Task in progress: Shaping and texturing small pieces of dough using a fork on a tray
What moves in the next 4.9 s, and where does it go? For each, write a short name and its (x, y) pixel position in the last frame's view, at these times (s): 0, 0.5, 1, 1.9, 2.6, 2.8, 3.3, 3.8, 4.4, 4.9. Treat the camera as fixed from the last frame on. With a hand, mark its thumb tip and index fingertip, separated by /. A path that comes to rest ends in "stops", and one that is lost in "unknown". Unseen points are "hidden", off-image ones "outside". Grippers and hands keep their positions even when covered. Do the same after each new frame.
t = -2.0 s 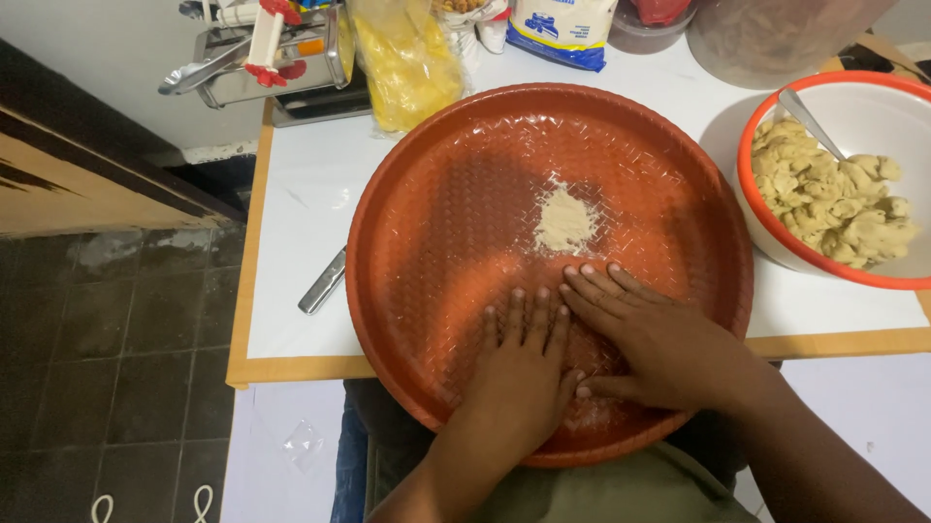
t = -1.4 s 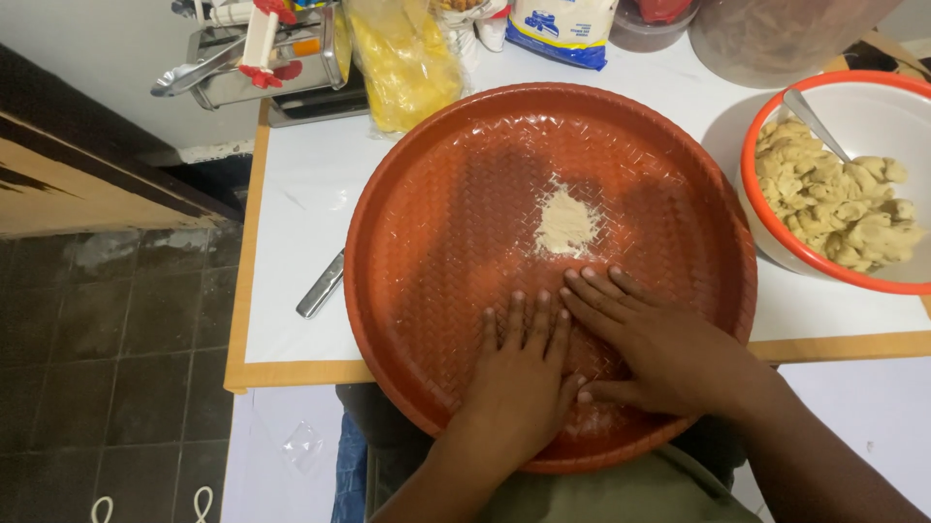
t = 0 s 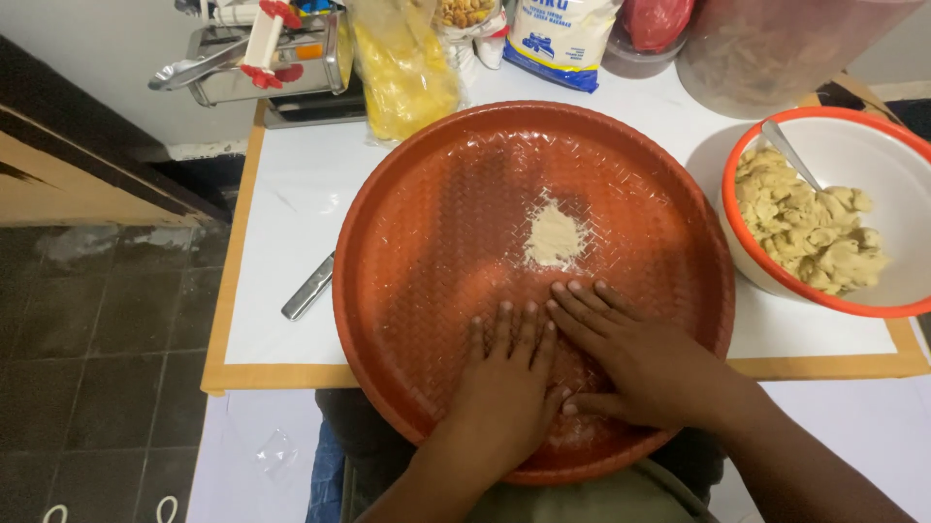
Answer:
left hand: (567, 389)/(550, 318) (567, 388)/(551, 320) (565, 388)/(551, 318) (566, 387)/(550, 320) (565, 385)/(552, 319) (557, 383)/(553, 314) (563, 377)/(561, 307) (557, 373)/(557, 308) stops
right hand: (568, 408)/(545, 312) (568, 407)/(546, 310) (570, 406)/(551, 306) (569, 404)/(549, 307) (571, 402)/(552, 308) (583, 384)/(562, 290) (755, 206)/(739, 199) (775, 209)/(772, 171) (810, 196)/(765, 178) (765, 207)/(775, 195)

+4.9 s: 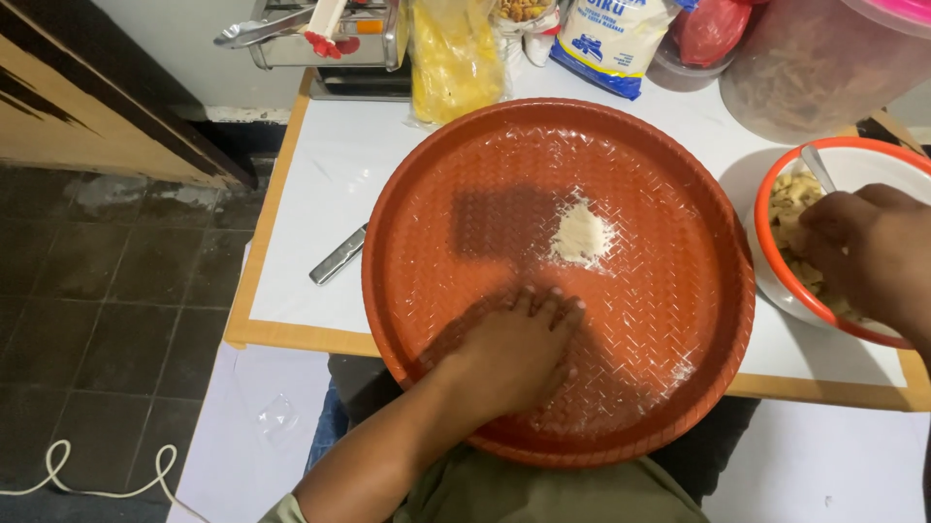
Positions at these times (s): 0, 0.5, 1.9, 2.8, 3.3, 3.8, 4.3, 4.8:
metal fork: (822, 174) (822, 174) (822, 174) (822, 174) (735, 207) (663, 233) (603, 255) (613, 250)
small piece of dough: hidden hidden hidden hidden (557, 237) (560, 227) (563, 218) (565, 210)
left hand: (575, 366)/(580, 302) (575, 366)/(579, 303) outside/(790, 505) (588, 271)/(597, 268) (564, 201)/(550, 260) (569, 206)/(557, 251) (572, 230)/(581, 224) (558, 201)/(567, 187)
right hand: (799, 230)/(809, 220) (838, 241)/(806, 227) (785, 210)/(782, 217) (610, 281)/(630, 266) (832, 163)/(839, 166) (874, 182)/(848, 172) (641, 296)/(626, 241) (636, 288)/(609, 271)

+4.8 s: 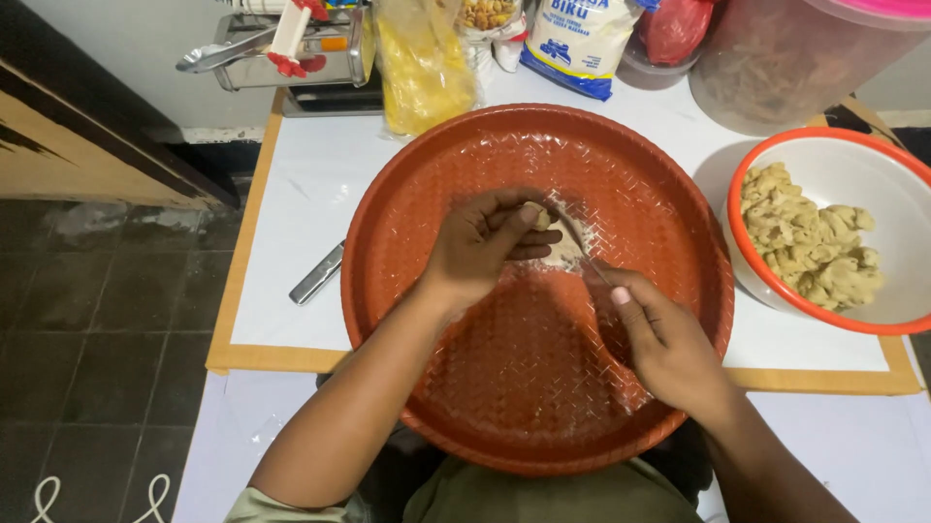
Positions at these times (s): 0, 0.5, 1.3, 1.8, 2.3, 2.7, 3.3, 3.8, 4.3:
metal fork: (585, 259) (581, 272) (604, 273) (594, 277) (591, 280) (582, 286) (568, 303) (564, 304) (573, 299)
small piece of dough: (540, 218) (541, 214) (566, 231) (552, 233) (562, 228) (559, 234) (560, 238) (556, 243) (559, 252)
left hand: (531, 209)/(540, 195) (530, 213)/(550, 185) (557, 233)/(569, 201) (538, 217)/(547, 199) (561, 227)/(550, 209) (561, 225)/(535, 224) (557, 228)/(546, 206) (559, 236)/(597, 239) (531, 245)/(577, 224)
right hand: (614, 292)/(588, 276) (603, 300)/(578, 267) (622, 292)/(598, 277) (604, 289)/(578, 295) (596, 282)/(584, 291) (592, 288)/(581, 297) (577, 308)/(549, 310) (572, 314)/(548, 312) (585, 320)/(560, 330)

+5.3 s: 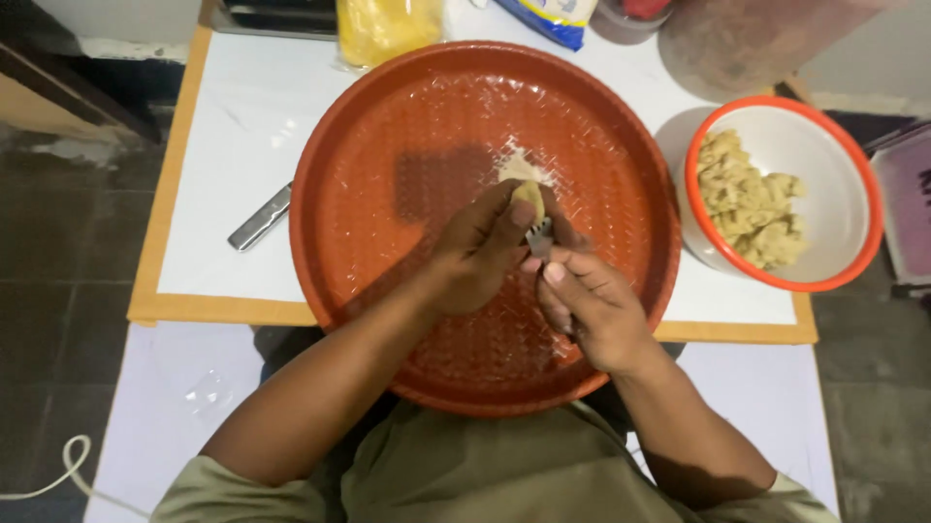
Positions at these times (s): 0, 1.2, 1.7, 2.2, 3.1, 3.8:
metal fork: (544, 253) (543, 225) (541, 249) (531, 287) (537, 259) (538, 260)
small piece of dough: (528, 200) (545, 198) (532, 197) (508, 229) (520, 215) (520, 219)
left hand: (536, 195)/(570, 213) (556, 209)/(579, 221) (546, 214)/(547, 180) (530, 248)/(527, 235) (534, 243)/(540, 224) (534, 259)/(541, 231)
right hand: (556, 272)/(526, 265) (554, 258)/(526, 259) (550, 269)/(519, 265) (542, 301)/(519, 303) (550, 277)/(523, 280) (549, 279)/(525, 282)

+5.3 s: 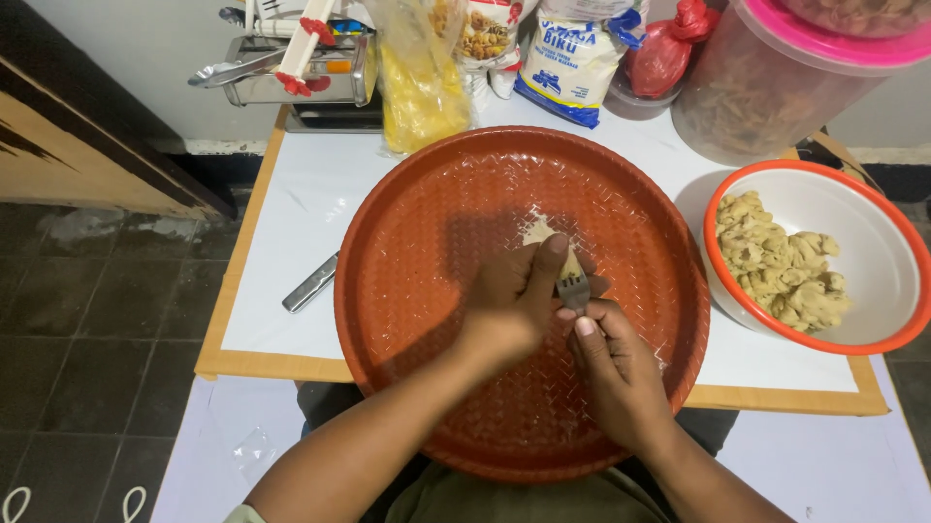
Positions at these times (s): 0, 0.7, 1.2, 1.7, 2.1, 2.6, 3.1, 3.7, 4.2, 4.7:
metal fork: (579, 305) (573, 309) (575, 314) (573, 319) (584, 306) (585, 305) (586, 304) (562, 319) (544, 283) (537, 281)
small piece of dough: (569, 264) (567, 259) (569, 262) (568, 273) (581, 267) (589, 267) (588, 257) (565, 232) (556, 207) (554, 215)
left hand: (562, 236)/(590, 278) (545, 239)/(579, 248) (545, 245)/(592, 278) (561, 267)/(589, 290) (566, 246)/(609, 295) (572, 239)/(614, 296) (568, 237)/(620, 288) (555, 239)/(587, 268) (542, 206)/(576, 245) (543, 210)/(571, 248)
right hand: (584, 324)/(563, 316) (575, 331)/(554, 329) (578, 334)/(553, 338) (568, 339)/(555, 321) (581, 336)/(560, 319) (584, 330)/(560, 331) (586, 323)/(563, 318) (567, 319)/(545, 312) (565, 217)/(536, 181) (554, 196)/(521, 193)

